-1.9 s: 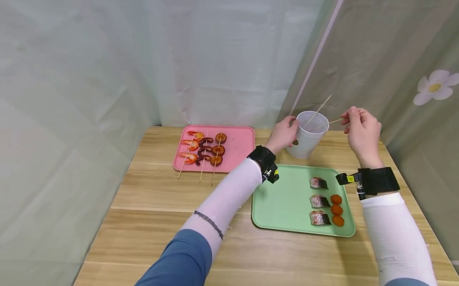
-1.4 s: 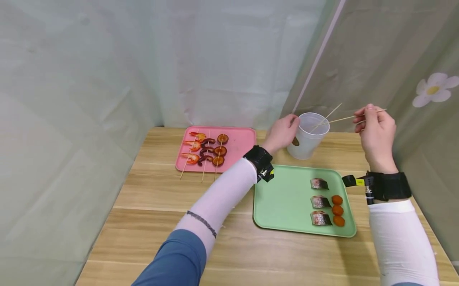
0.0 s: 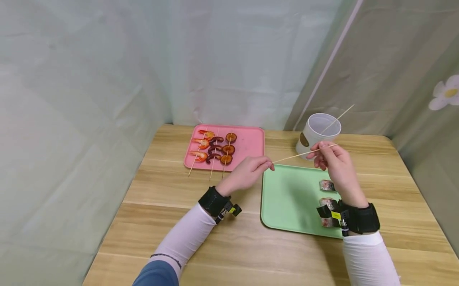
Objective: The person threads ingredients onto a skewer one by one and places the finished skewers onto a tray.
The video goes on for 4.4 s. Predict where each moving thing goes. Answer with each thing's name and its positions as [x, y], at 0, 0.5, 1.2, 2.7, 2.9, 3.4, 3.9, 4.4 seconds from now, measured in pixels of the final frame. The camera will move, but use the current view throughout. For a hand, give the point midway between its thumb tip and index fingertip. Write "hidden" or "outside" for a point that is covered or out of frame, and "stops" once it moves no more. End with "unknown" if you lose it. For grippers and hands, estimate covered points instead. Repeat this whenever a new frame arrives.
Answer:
wooden skewer: [301, 154] [294, 154] [276, 151] [272, 152] [273, 152] [276, 160] stops
silver-skinned fish piece: [328, 222] [328, 222] [328, 220] [316, 164] [314, 155] stops
left hand: [265, 166] [259, 168] [246, 166] [238, 164] [238, 164] [242, 168] stops
right hand: [309, 148] [305, 148] [321, 216] [307, 154] [308, 146] stops

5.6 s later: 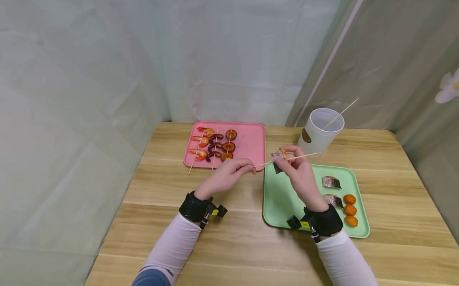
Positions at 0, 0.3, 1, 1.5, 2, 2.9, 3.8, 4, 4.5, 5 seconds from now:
silver-skinned fish piece: [280, 161] [264, 167] [263, 166] [262, 166] [260, 164] [259, 165] [257, 164] stops
right hand: [272, 154] [255, 163] [254, 164] [256, 164] [266, 173] [309, 192] [319, 201] [319, 201] [321, 203] [315, 193]

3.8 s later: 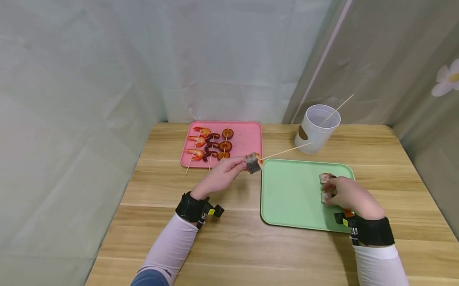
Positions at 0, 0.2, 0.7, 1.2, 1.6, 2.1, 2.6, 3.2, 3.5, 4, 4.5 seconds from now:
wooden skewer: [274, 155] [274, 155] [273, 154] [271, 153] [275, 159] [278, 162] [281, 166] stops
silver-skinned fish piece: [253, 163] [253, 163] [252, 162] [251, 161] [254, 165] [255, 168] stops
silver-skinned fish piece: [327, 198] [327, 197] [329, 193] [327, 190] [326, 173] [324, 166] [325, 164] [323, 163] [323, 163] [323, 163] [320, 162]
left hand: [240, 167] [239, 167] [238, 166] [238, 165] [240, 169] [241, 171] [243, 174] stops
right hand: [317, 199] [317, 198] [319, 201] [312, 191] [315, 166] [313, 161] [317, 159] [316, 158] [316, 158] [316, 159] [312, 158]

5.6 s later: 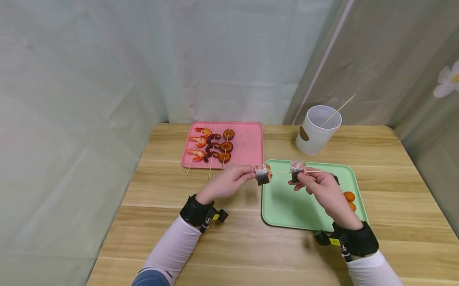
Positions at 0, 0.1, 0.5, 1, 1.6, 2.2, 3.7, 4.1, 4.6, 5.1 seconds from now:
wooden skewer: [285, 172] [287, 174] [291, 179] [291, 180] [289, 178] [291, 181] [285, 171] stops
silver-skinned fish piece: [298, 171] [293, 173] [286, 179] [283, 179] [280, 179] [282, 180] [274, 171] stops
silver-skinned fish piece: [336, 179] [336, 179] [336, 179] [336, 179] [336, 179] [336, 179] [336, 179] [328, 178] [329, 176] [326, 179]
right hand: [288, 176] [284, 179] [277, 187] [274, 188] [274, 187] [272, 192] [311, 175] [319, 179] stops

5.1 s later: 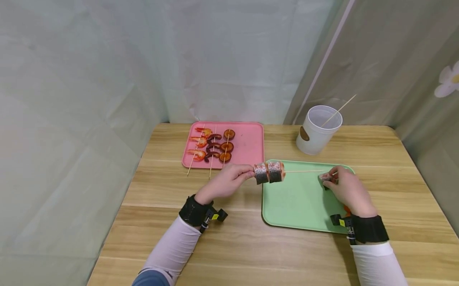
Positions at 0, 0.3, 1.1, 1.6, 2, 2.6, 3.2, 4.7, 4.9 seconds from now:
silver-skinned fish piece: [326, 179] [325, 179] [320, 173] [325, 164] [324, 165] [324, 166] [324, 164] [300, 175] [299, 176]
right hand: [320, 179] [319, 179] [312, 167] [319, 159] [318, 159] [318, 161] [318, 162] [294, 174] [293, 174]

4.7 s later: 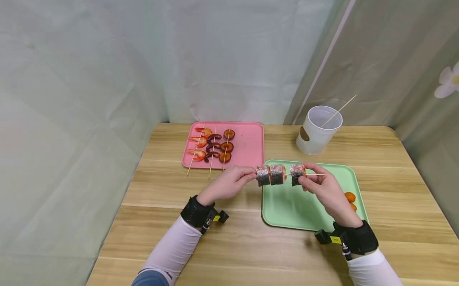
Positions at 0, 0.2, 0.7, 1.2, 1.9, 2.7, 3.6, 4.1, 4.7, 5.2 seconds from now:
wooden skewer: [287, 175] [287, 175] [285, 172] [278, 163] [253, 145] [241, 150] stops
silver-skinned fish piece: [263, 176] [263, 176] [262, 173] [257, 167] [245, 153] [241, 154] stops
silver-skinned fish piece: [278, 175] [278, 175] [276, 172] [272, 164] [252, 146] [241, 146] stops
silver-skinned fish piece: [298, 175] [297, 175] [295, 171] [290, 161] [261, 137] [242, 138] stops
left hand: [250, 178] [249, 178] [248, 176] [245, 171] [233, 159] [236, 164] [236, 165] [229, 164] stops
right hand: [292, 173] [291, 173] [291, 171] [296, 166] [299, 162] [297, 164] [293, 167] [294, 167] [294, 168] [303, 166]

